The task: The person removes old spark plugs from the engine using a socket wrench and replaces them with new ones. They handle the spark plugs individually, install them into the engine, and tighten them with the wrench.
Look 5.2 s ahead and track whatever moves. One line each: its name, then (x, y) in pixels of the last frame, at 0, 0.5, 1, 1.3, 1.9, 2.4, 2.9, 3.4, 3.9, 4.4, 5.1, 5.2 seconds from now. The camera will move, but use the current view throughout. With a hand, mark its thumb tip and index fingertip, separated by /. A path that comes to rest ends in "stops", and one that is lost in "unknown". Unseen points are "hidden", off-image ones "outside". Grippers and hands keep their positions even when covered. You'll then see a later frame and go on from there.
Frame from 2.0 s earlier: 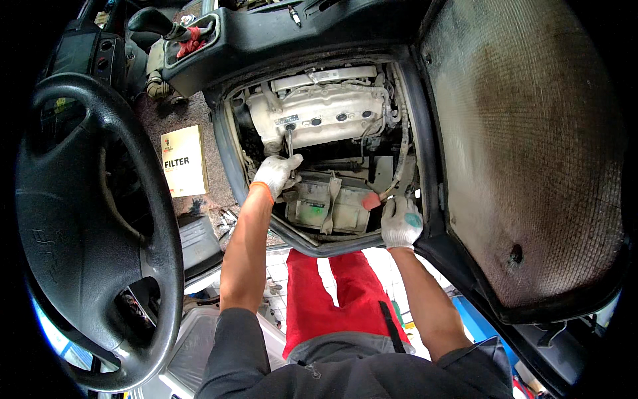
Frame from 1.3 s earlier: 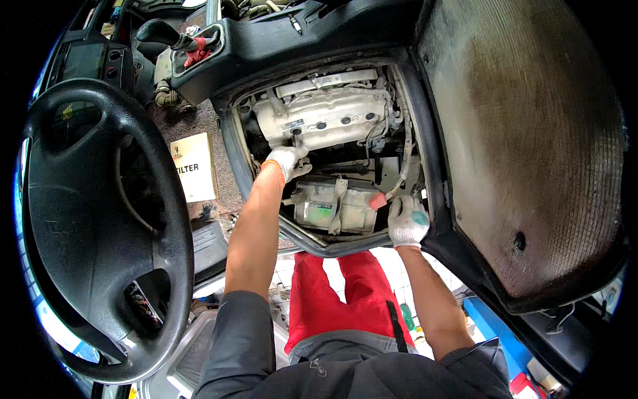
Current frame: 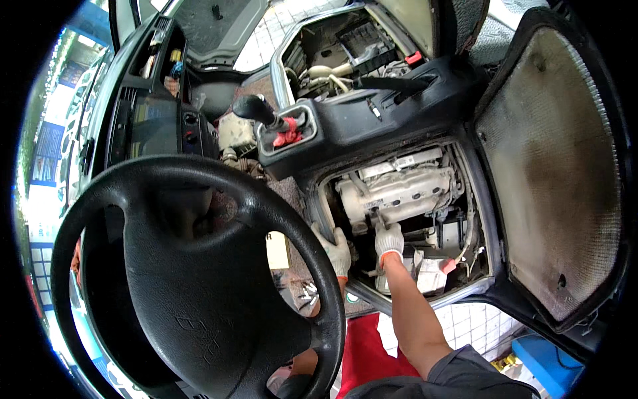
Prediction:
right hand: (378, 218)/(381, 229) (368, 228)/(373, 227) (375, 216)/(365, 232) (367, 221)/(362, 229) (364, 222)/(364, 232) (370, 220)/(366, 227) (370, 223)/(377, 230) (372, 221)/(367, 234) (367, 225)/(379, 224) (371, 218)/(374, 224) (370, 224)/(373, 227) (372, 224)/(373, 228)

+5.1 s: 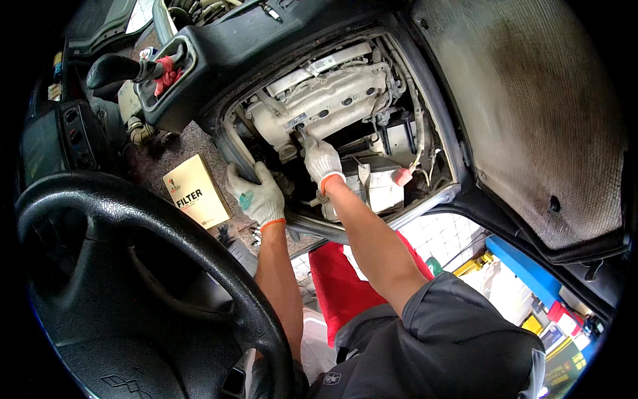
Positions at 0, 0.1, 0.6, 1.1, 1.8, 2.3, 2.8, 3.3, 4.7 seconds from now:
chrome spark plug socket extension bar: (302, 136) (302, 137) (301, 137) (304, 137) (300, 135) (298, 134) (309, 150) (309, 150) (303, 142)
ratchet wrench with dark handle: (291, 233) (291, 233) (291, 233) (291, 233) (291, 233) (291, 233) (291, 240) (327, 226) (323, 156)
left hand: (259, 166)/(229, 169) (258, 167)/(228, 169) (258, 170)/(228, 171) (259, 168)/(229, 170) (255, 165)/(225, 169) (254, 209)/(247, 215) (271, 220)/(262, 222) (299, 230)/(297, 216) (312, 159)/(304, 146)
right hand: (303, 143)/(309, 145) (306, 142)/(309, 147) (305, 144)/(309, 146) (308, 139)/(301, 141) (299, 137)/(299, 152) (300, 133)/(297, 150) (342, 180)/(343, 167) (320, 221)/(313, 207) (319, 161)/(316, 154)

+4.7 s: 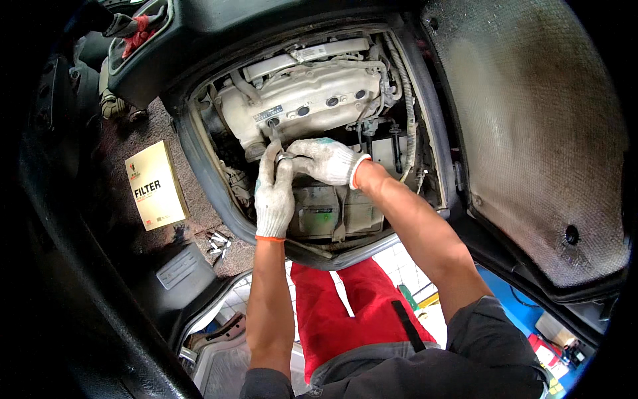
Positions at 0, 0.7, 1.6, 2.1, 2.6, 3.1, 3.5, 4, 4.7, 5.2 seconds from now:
ratchet wrench with dark handle: (297, 157) (300, 154) (298, 159) (302, 154) (296, 145) (287, 142) (294, 149) (303, 116) (300, 158) (296, 156)
left hand: (284, 160)/(278, 145) (284, 164)/(278, 148) (282, 167)/(275, 154) (289, 161)/(279, 146) (291, 165)/(273, 148) (286, 166)/(262, 149) (283, 168)/(266, 151) (290, 166)/(271, 146) (286, 165)/(280, 155) (290, 170)/(278, 158)
right hand: (291, 165)/(289, 157) (297, 168)/(290, 162) (289, 174)/(286, 163) (293, 167)/(293, 160) (290, 156)/(294, 149) (280, 161)/(282, 153) (284, 162)/(287, 156) (283, 154)/(287, 148) (292, 168)/(295, 158) (299, 164)/(299, 156)

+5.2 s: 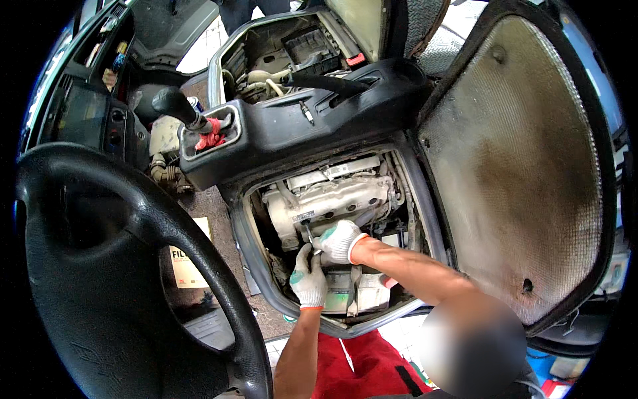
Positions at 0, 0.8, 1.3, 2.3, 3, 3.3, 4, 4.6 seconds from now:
ratchet wrench with dark handle: (323, 248) (340, 240) (338, 249) (335, 239) (342, 241) (332, 232) (345, 231) (345, 219)
left hand: (316, 258)/(307, 248) (316, 236)/(311, 242) (312, 237)/(308, 244) (313, 238)/(313, 241) (313, 237)/(314, 239) (313, 234)/(320, 235) (320, 235)/(324, 236) (311, 245)/(312, 244)
right hand: (323, 254)/(323, 247) (343, 243)/(339, 230) (334, 259)/(340, 242) (343, 236)/(343, 220) (350, 240)/(352, 226) (336, 221)/(330, 213) (354, 228)/(353, 215) (355, 214)/(348, 194)

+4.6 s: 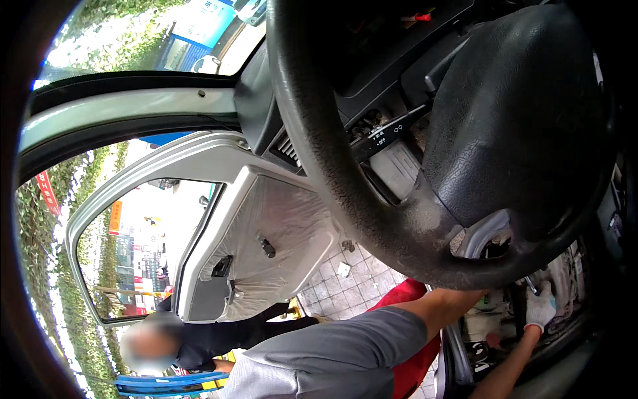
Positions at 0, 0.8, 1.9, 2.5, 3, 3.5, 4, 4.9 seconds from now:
ratchet wrench with dark handle: (531, 284) (525, 284) (524, 286) (523, 268) (526, 276) (523, 281) (523, 270) (523, 276)
left hand: (513, 258)/(511, 258) (518, 261)/(517, 258) (521, 248)/(524, 251) (522, 248)/(527, 251) (522, 249)/(525, 251) stops
right hand: (532, 293)/(547, 281) (537, 290)/(551, 285) (522, 288)/(534, 289) (540, 270)/(542, 273) (533, 281)/(540, 283) (527, 285)/(538, 285) (537, 274)/(543, 276) (534, 280)/(541, 283)

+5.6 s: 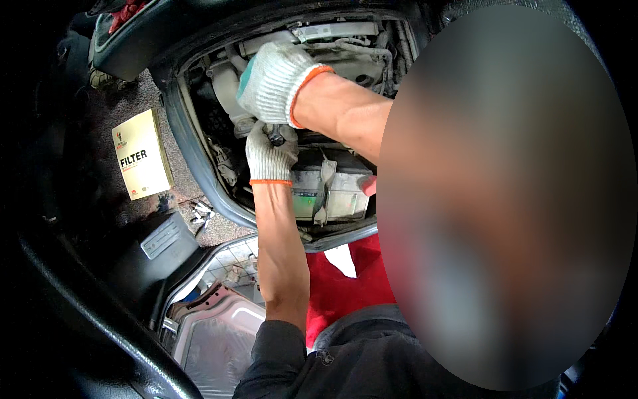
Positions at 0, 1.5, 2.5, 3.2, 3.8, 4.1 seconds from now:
chrome spark plug socket extension bar: hidden (278, 129) (315, 131) (303, 103) stops
ratchet wrench with dark handle: (275, 132) (317, 137) (360, 168) (343, 119) (341, 129) (328, 125)
left hand: (265, 114)/(269, 114) (285, 151)/(295, 152) (334, 163)/(339, 158) (306, 111)/(313, 112) (302, 102)/(311, 102) (306, 101)/(317, 94)
right hand: (263, 97)/(266, 91) (312, 98)/(322, 80) (364, 134)/(362, 110) (361, 107)/(369, 95) (350, 132)/(350, 127) (326, 119)/(344, 113)

